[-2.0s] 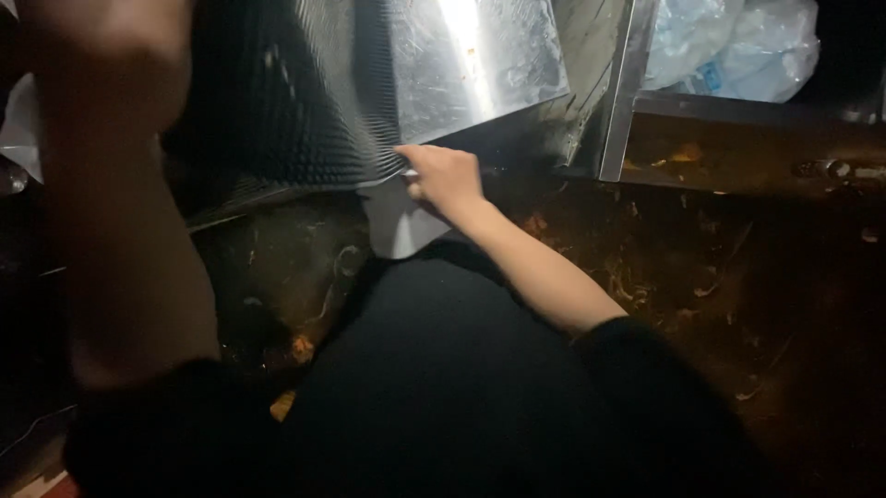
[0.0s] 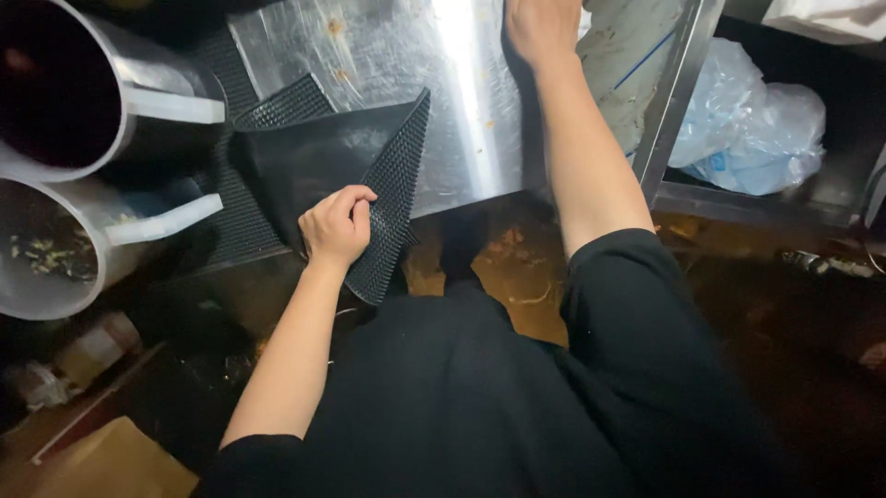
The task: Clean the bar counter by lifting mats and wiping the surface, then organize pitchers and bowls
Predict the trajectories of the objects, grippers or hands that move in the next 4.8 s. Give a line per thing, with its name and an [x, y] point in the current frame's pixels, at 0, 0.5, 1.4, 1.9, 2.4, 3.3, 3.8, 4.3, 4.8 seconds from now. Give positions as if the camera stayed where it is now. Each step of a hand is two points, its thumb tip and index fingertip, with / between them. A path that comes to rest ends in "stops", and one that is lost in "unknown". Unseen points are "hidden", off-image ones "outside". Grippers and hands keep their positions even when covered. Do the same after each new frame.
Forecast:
black rubber bar mat: [339, 180] [315, 171] [315, 178] [310, 182] [312, 276] [308, 267] [352, 229] [415, 198] [410, 168]
white paper towel: hidden [369, 15] outside outside [506, 21] [464, 130] [470, 209] [474, 271] hidden
left hand: [358, 201]/[370, 197] [384, 233]/[339, 211] [359, 234]/[300, 202] [332, 238]/[295, 222] [324, 344]/[303, 348] [303, 333]/[278, 344] [341, 292]/[312, 299] [354, 296]/[312, 268] [350, 201]/[349, 150]

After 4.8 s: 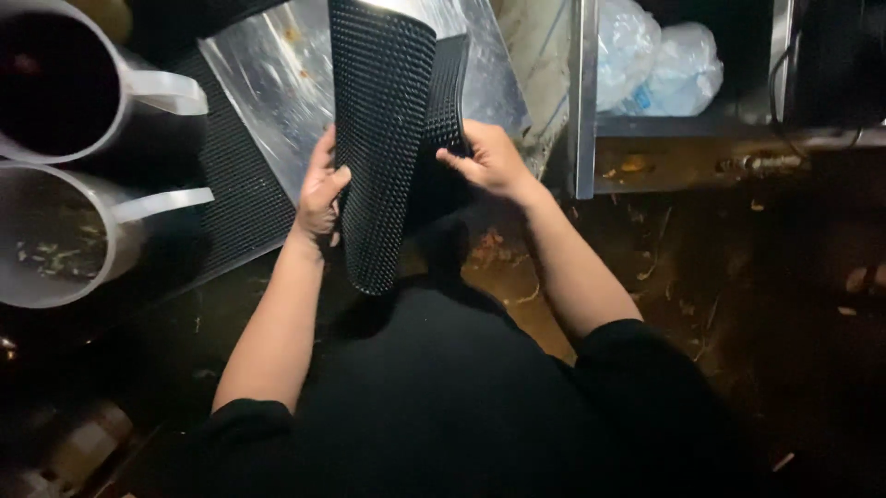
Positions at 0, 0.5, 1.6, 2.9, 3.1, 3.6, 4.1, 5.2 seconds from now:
black rubber bar mat: [395, 131] [398, 85] [382, 88] [386, 71] [376, 81] stops
white paper towel: hidden hidden hidden hidden [553, 79] [371, 249] hidden hidden
left hand: [348, 173]/[340, 130] [296, 127]/[282, 131] [271, 144]/[260, 147] [303, 178]/[286, 177] [300, 178]/[264, 153] [354, 237]/[359, 231] [160, 435]/[172, 420] [258, 270]/[257, 259]
right hand: [436, 149]/[440, 148] [514, 36]/[521, 31] [508, 34]/[511, 25] [520, 54]/[536, 39] [556, 79]/[567, 34] [370, 271]/[366, 243] [347, 295]/[327, 306] [292, 249]/[287, 229]

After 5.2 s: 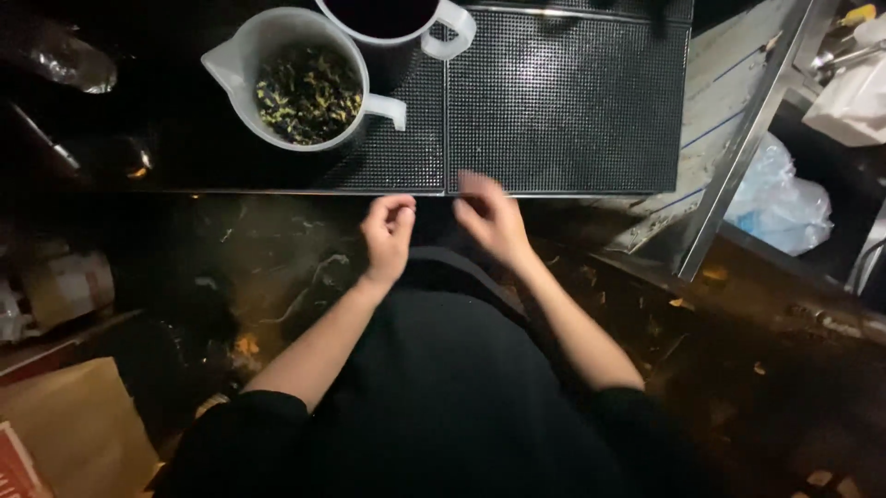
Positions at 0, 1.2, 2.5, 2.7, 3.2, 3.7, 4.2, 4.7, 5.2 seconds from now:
plastic pitcher of flower tea: [298, 83] [718, 83] [719, 26] stops
left hand: [406, 210]/[411, 201] [438, 199]/[437, 186] [294, 128]/[294, 131] [308, 134]/[301, 126] [322, 194]/[326, 190] [261, 262]/[250, 258] [427, 221]/[427, 199] [540, 264]/[552, 249] [579, 273]/[594, 264]
right hand: [456, 206]/[460, 188] [689, 162]/[685, 170] [576, 174]/[591, 158] [548, 173]/[560, 155] [509, 179]/[522, 154] [475, 178]/[480, 153] [452, 214]/[451, 186] [541, 254]/[548, 238] [585, 294]/[586, 282]

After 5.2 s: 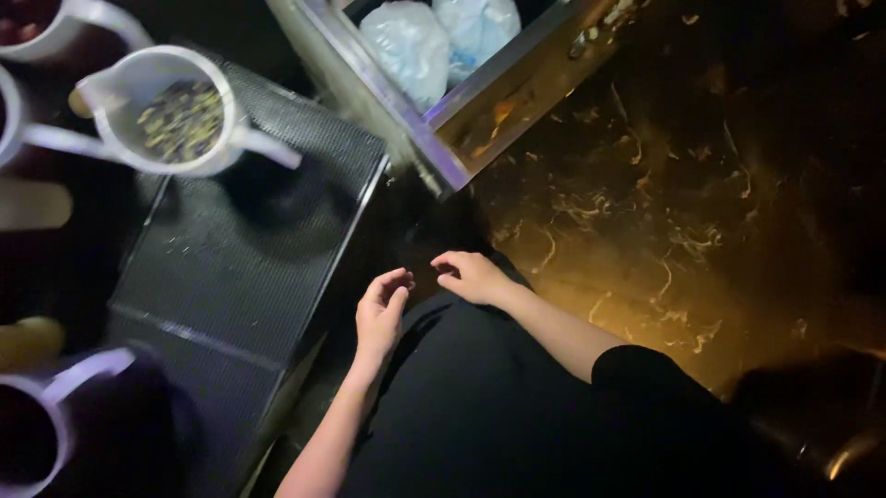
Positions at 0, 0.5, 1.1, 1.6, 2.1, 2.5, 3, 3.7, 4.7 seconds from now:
plastic pitcher of flower tea: [169, 113] [169, 113] [169, 113] [169, 113] [169, 113] [169, 113] [169, 113] [169, 113] [129, 114]
plastic pitcher of dark red liquid: [22, 436] [22, 436] [22, 436] [22, 436] [22, 436] [22, 436] [22, 436] [22, 436] outside
left hand: [404, 290]/[404, 269] [479, 199]/[474, 189] [494, 246]/[477, 246] [494, 209]/[491, 216] [468, 226]/[472, 228] [411, 297]/[411, 285] [349, 325]/[336, 310] [284, 246]/[269, 237] [39, 380]/[90, 352]
right hand: [438, 277]/[432, 265] [498, 188]/[485, 189] [506, 213]/[502, 215] [520, 169]/[512, 162] [502, 193]/[487, 189] [435, 234]/[415, 230] [188, 138]/[151, 124] [295, 233]/[272, 232] [259, 137]/[260, 116]

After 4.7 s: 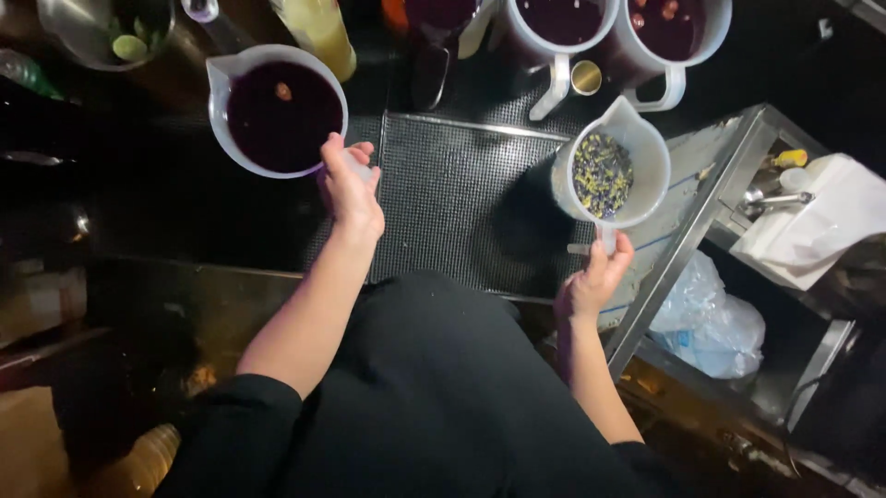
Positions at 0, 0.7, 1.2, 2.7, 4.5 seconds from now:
plastic pitcher of flower tea: [613, 172] [615, 176] [607, 173] [477, 264] [283, 206]
plastic pitcher of dark red liquid: [280, 113] [354, 162] [469, 155] [449, 123] [449, 123]
left hand: [331, 133]/[363, 159] [381, 217]/[389, 254] [467, 210]/[461, 250] [344, 264]/[339, 255] outside
right hand: [598, 244]/[616, 240] [592, 236]/[610, 230] [582, 248]/[603, 240] [525, 308]/[521, 294] [278, 368]/[255, 330]

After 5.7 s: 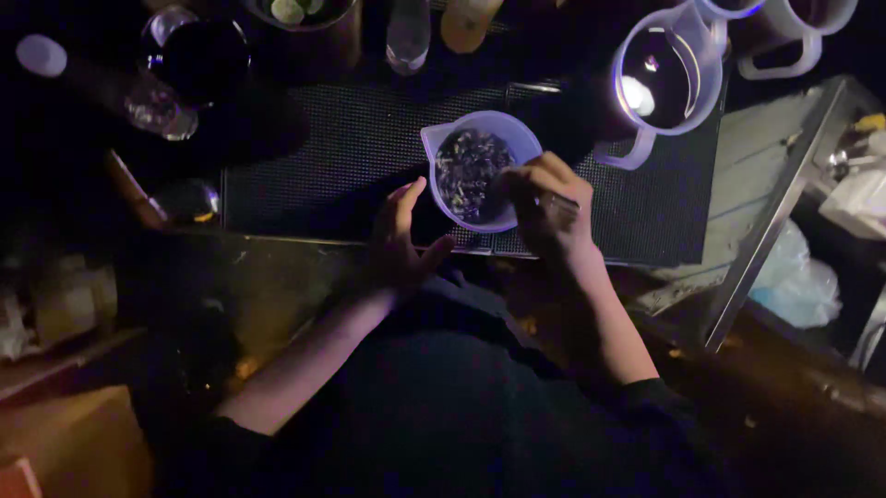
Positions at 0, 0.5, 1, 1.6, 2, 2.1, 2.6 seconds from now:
metal bar spoon with fork end: [533, 194] [530, 195] [527, 189] [542, 240] [510, 259] [501, 263] [517, 259]
left hand: [456, 235]/[419, 176] [460, 216]/[425, 130] [455, 213]/[413, 108] [452, 174]/[469, 125] [431, 239]/[434, 230] [459, 255]/[462, 241] [446, 246]/[436, 256]
right hand: [510, 186]/[510, 177] [512, 177]/[511, 180] [508, 179]/[507, 186] [535, 223]/[521, 221] [500, 236]/[497, 227] [497, 238]/[496, 231] [504, 253]/[506, 242]

